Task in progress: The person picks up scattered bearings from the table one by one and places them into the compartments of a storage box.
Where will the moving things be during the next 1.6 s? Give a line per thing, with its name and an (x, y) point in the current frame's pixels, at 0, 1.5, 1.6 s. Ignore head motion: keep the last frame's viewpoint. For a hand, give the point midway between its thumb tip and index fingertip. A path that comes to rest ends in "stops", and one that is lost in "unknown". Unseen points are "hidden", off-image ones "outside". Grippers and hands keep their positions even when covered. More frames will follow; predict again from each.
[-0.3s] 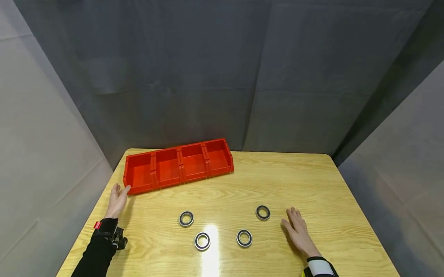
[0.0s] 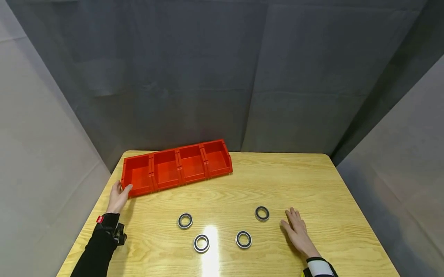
right hand: (285, 214) (271, 211) (270, 209)

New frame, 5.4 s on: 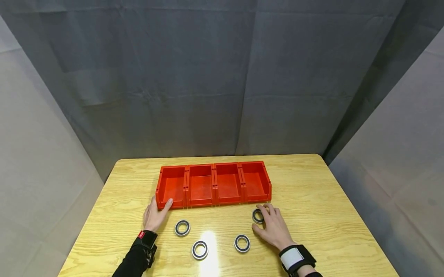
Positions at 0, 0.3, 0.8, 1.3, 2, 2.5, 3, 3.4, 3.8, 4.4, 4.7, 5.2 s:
metal ring bearing: (259, 216) (259, 216) (259, 216) (258, 216) (259, 215) (259, 212) (259, 204) (259, 196) (258, 188) (254, 184) stops
right hand: (256, 214) (255, 214) (255, 214) (254, 215) (255, 214) (256, 210) (256, 202) (256, 193) (254, 186) stops

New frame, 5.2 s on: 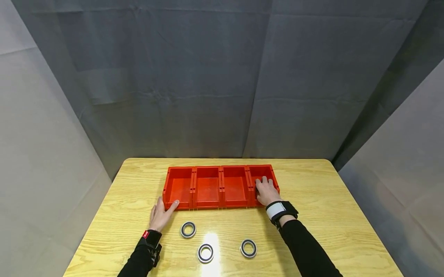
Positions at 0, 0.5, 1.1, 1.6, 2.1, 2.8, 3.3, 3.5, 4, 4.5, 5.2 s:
right hand: (259, 188) (257, 190) (258, 191) (258, 191) (258, 189) (274, 175) (274, 179) (274, 179) (274, 180) (276, 178) (280, 188)

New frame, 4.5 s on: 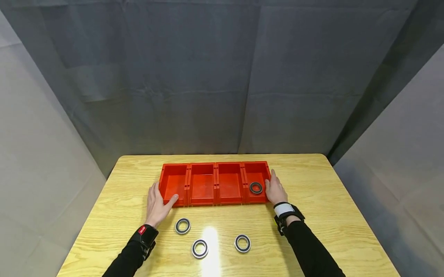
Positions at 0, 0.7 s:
left hand: (170, 188) (193, 188)
right hand: (271, 174) (275, 184)

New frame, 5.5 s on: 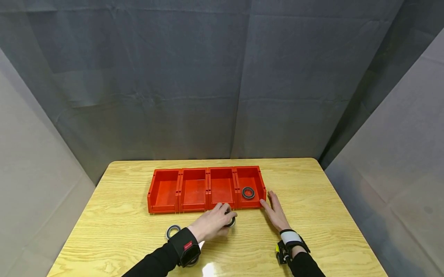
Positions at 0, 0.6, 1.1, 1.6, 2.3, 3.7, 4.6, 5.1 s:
metal ring bearing: (229, 219) (228, 206) (227, 195) (225, 188) hidden hidden hidden (223, 192)
left hand: (235, 221) (233, 208) (233, 196) (229, 190) (229, 189) (230, 195) (229, 192) (226, 193)

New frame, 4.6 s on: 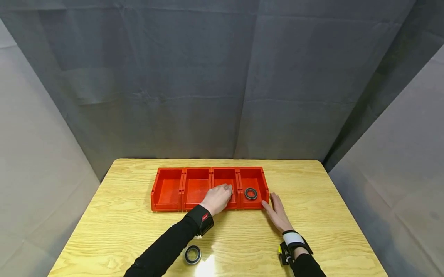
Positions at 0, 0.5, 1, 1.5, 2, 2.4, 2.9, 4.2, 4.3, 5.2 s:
left hand: (231, 192) (229, 193) (218, 197) (208, 204) (201, 212) (198, 220) (198, 234) (198, 257) (198, 257) (199, 250)

